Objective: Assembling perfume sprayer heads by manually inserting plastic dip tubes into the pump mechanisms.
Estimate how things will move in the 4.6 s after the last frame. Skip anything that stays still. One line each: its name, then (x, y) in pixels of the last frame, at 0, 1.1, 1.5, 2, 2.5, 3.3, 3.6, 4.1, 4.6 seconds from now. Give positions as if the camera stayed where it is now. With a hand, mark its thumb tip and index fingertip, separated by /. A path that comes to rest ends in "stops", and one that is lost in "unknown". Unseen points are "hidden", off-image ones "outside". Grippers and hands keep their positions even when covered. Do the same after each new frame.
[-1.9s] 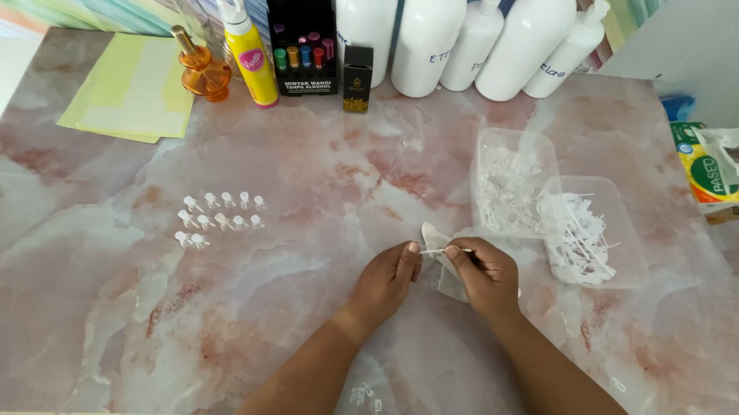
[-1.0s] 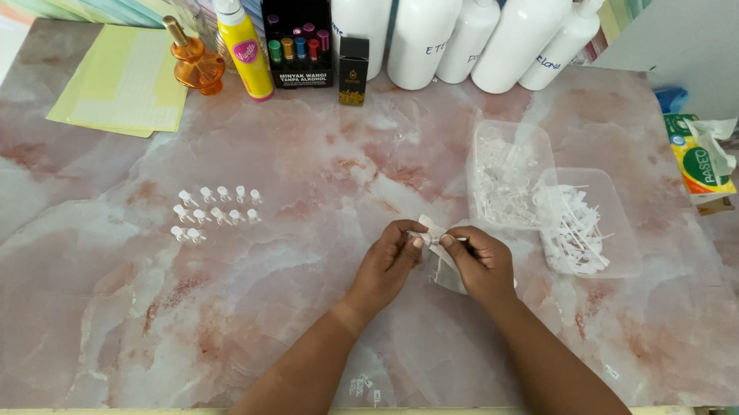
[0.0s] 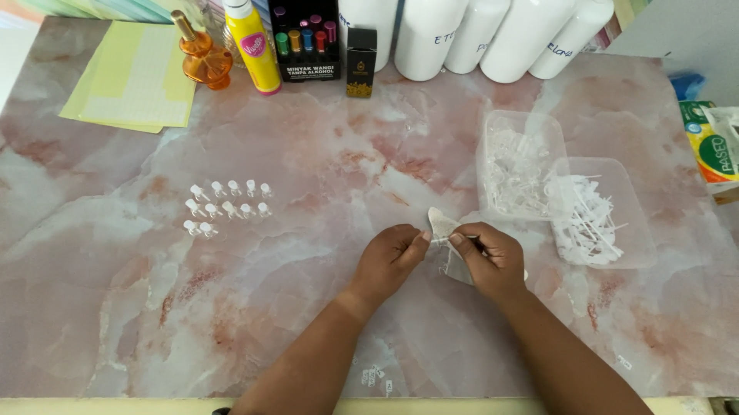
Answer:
white wiping cloth: (451, 249) (461, 253) (460, 253) (461, 253) (460, 251) (446, 223) (447, 229) (473, 229) (459, 256)
white cotton swab: (445, 239) (449, 234) (455, 232) (457, 230) (453, 229) (424, 237) (428, 252) (428, 252) hidden
small clear vial: (427, 240) (432, 238) (433, 236) (428, 234) (428, 236) (401, 211) (406, 213) (419, 218) (439, 235)
left hand: (423, 231)/(421, 259) (436, 242)/(443, 225) (438, 246)/(438, 221) (429, 244)/(435, 222) (433, 245)/(433, 223) (414, 220)/(402, 202) (419, 223)/(408, 204) (433, 237)/(421, 211) (450, 256)/(444, 230)
right hand: (455, 233)/(450, 240) (463, 223)/(459, 231) (465, 225)/(461, 228) (469, 223)/(468, 231) (465, 223)/(462, 227) (432, 243)/(433, 239) (434, 247)/(439, 236) (484, 232)/(488, 228) (459, 239)/(456, 226)

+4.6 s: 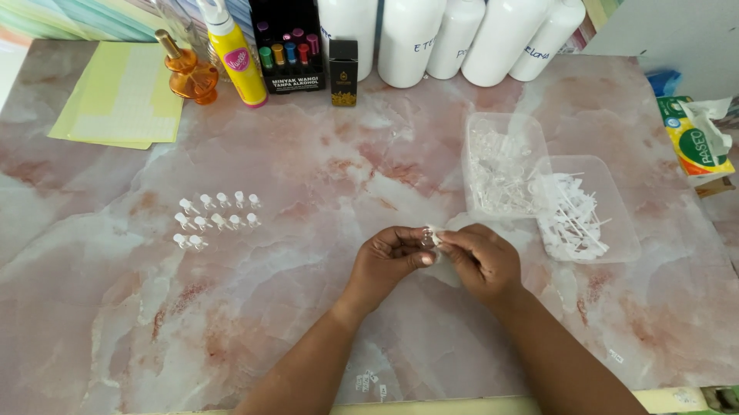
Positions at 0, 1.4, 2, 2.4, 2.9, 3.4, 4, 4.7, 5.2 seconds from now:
white wiping cloth: (445, 258) (434, 253) (429, 264) (429, 255) (434, 252) (429, 259) stops
small clear vial: (425, 239) (421, 229) (411, 236) (412, 229) (420, 231) (411, 233) (413, 229) (411, 240) (417, 233)
left hand: (436, 259)/(430, 233) (421, 240)/(427, 221) (420, 246)/(412, 231) (420, 244)/(414, 217) (422, 242)/(420, 216) (424, 244)/(421, 227) (419, 241)/(415, 217) (433, 256)/(420, 223) (426, 245)/(419, 216)
right hand: (444, 241)/(440, 229) (434, 248)/(434, 242) (428, 248)/(425, 237) (431, 244)/(427, 228) (435, 242)/(432, 227) (430, 243)/(428, 229) (427, 245)/(428, 240) (432, 244)/(427, 239) (431, 244)/(434, 238)

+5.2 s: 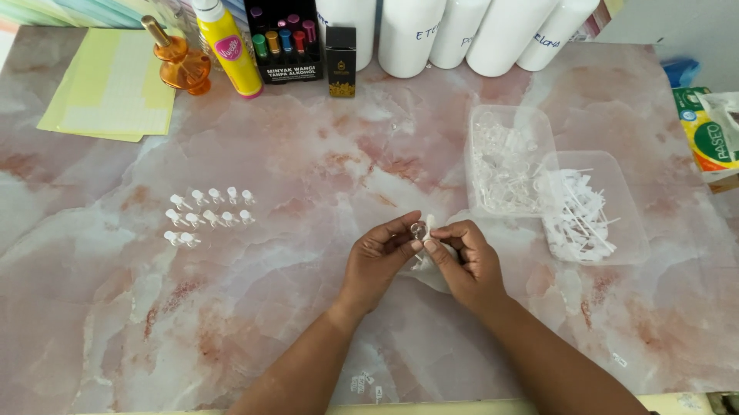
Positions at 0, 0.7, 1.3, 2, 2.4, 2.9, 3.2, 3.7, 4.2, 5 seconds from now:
white wiping cloth: (427, 263) (426, 269) (427, 264) (440, 279) (447, 263) (448, 279) (443, 272) (447, 277) (443, 292) (459, 262)
small clear vial: (416, 232) (414, 238) (409, 229) (416, 238) (406, 229) (427, 248) (425, 246) (432, 249) (424, 249) (421, 240)
left hand: (425, 245)/(418, 214) (431, 249)/(425, 218) (424, 242)/(412, 212) (426, 242)/(423, 224) (417, 239)/(396, 202) (437, 256)/(403, 200) (427, 251)/(410, 205) (438, 263)/(416, 209) (428, 259)/(415, 234) (429, 252)/(407, 222)
right hand: (431, 243)/(434, 237) (433, 242)/(431, 235) (426, 245)/(425, 225) (432, 231)/(424, 232) (463, 222)/(455, 220) (436, 244)/(433, 235) (440, 249)/(438, 240) (442, 226)/(440, 224) (432, 243)/(429, 248) (457, 224)/(460, 241)

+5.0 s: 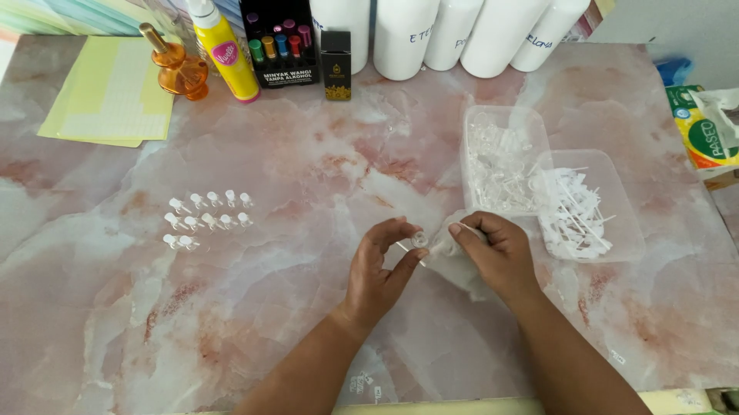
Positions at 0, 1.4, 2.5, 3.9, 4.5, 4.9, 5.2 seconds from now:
white wiping cloth: (455, 261) (472, 276) stops
small clear vial: (417, 240) (412, 233) (593, 228) (482, 214) (410, 240) (422, 234) (421, 236)
white sprayer head with dip tube: hidden hidden hidden (564, 194) (435, 228) (432, 226) (429, 228)
left hand: (425, 251)/(403, 222) (412, 251)/(401, 201) (601, 194)/(583, 209) (486, 223)/(487, 194) (419, 248)/(420, 228) (425, 243)/(421, 213) (422, 246)/(408, 227)
right hand: (453, 223)/(456, 240) (418, 248)/(415, 220) (570, 224)/(573, 220) (568, 204)/(567, 189) (441, 235)/(439, 221) (434, 237)/(435, 225) (435, 236)/(435, 223)

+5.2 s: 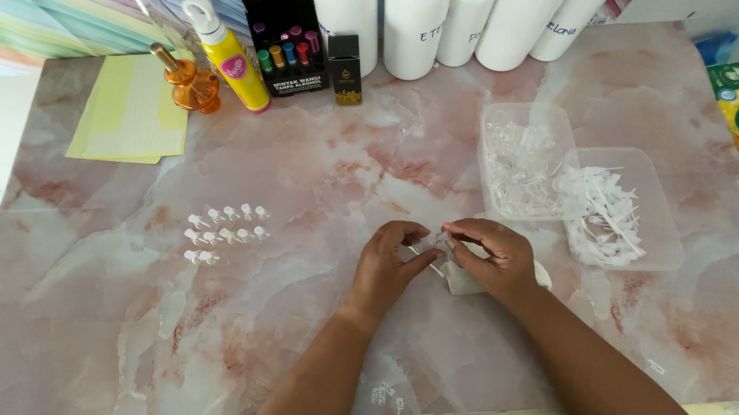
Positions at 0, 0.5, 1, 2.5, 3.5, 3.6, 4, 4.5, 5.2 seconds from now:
white wiping cloth: (470, 281) (470, 281) (470, 281) (476, 262) (509, 264) stops
small clear vial: (436, 242) (432, 244) (436, 248) (417, 231) (446, 256) (447, 256) (445, 249) (433, 243) (223, 282)
white sprayer head with dip tube: (445, 234) (442, 241) (442, 245) (417, 219) (451, 247) (451, 247) (452, 243) (437, 235) (215, 274)
left hand: (438, 252)/(423, 233) (434, 250)/(428, 232) (440, 256)/(435, 237) (423, 244)/(415, 220) (447, 262)/(443, 237) (448, 262)/(442, 238) (445, 260)/(440, 236) (427, 244)/(425, 224) (249, 304)/(199, 280)
right hand: (451, 242)/(450, 228) (452, 245)/(450, 236) (442, 247)/(444, 241) (489, 282)/(510, 276) (455, 247)/(459, 234) (455, 245)/(460, 234) (443, 256)/(448, 225) (436, 242)/(438, 223) (230, 281)/(231, 252)

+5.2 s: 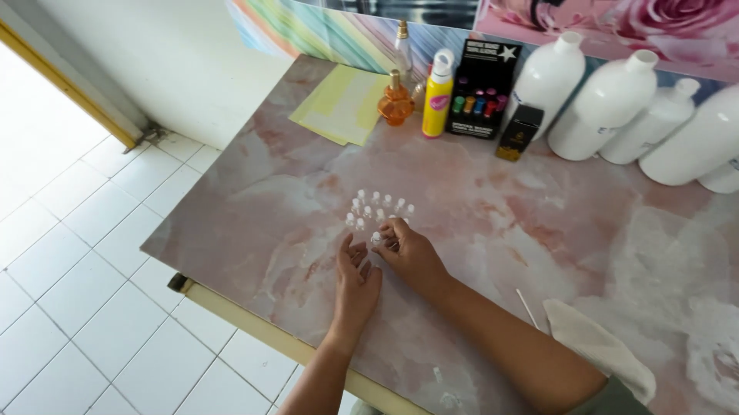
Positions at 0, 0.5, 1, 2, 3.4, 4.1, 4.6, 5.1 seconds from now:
white wiping cloth: (595, 348) (595, 348) (595, 348) (595, 348) (595, 348) (554, 322) (557, 321) (573, 327)
small clear vial: (378, 244) (375, 238) (373, 237) (367, 231) stops
white sprayer head with dip tube: (376, 236) (374, 231) (373, 230) (366, 224) stops
small clear vial: hidden hidden hidden hidden (699, 270) (532, 278) stops
left hand: (376, 272)/(348, 238) (376, 262)/(344, 231) (376, 263)/(345, 233) (572, 319)/(583, 306) (729, 263)/(697, 247) (540, 281)/(536, 258) (536, 286)/(540, 266) (539, 290)/(546, 262)
right hand: (375, 248)/(382, 228) (371, 244)/(379, 229) (375, 245)/(383, 243) (568, 329)/(574, 326) (683, 280)/(706, 258) (565, 304)/(569, 299) (566, 324)/(578, 318) (575, 309)/(587, 305)

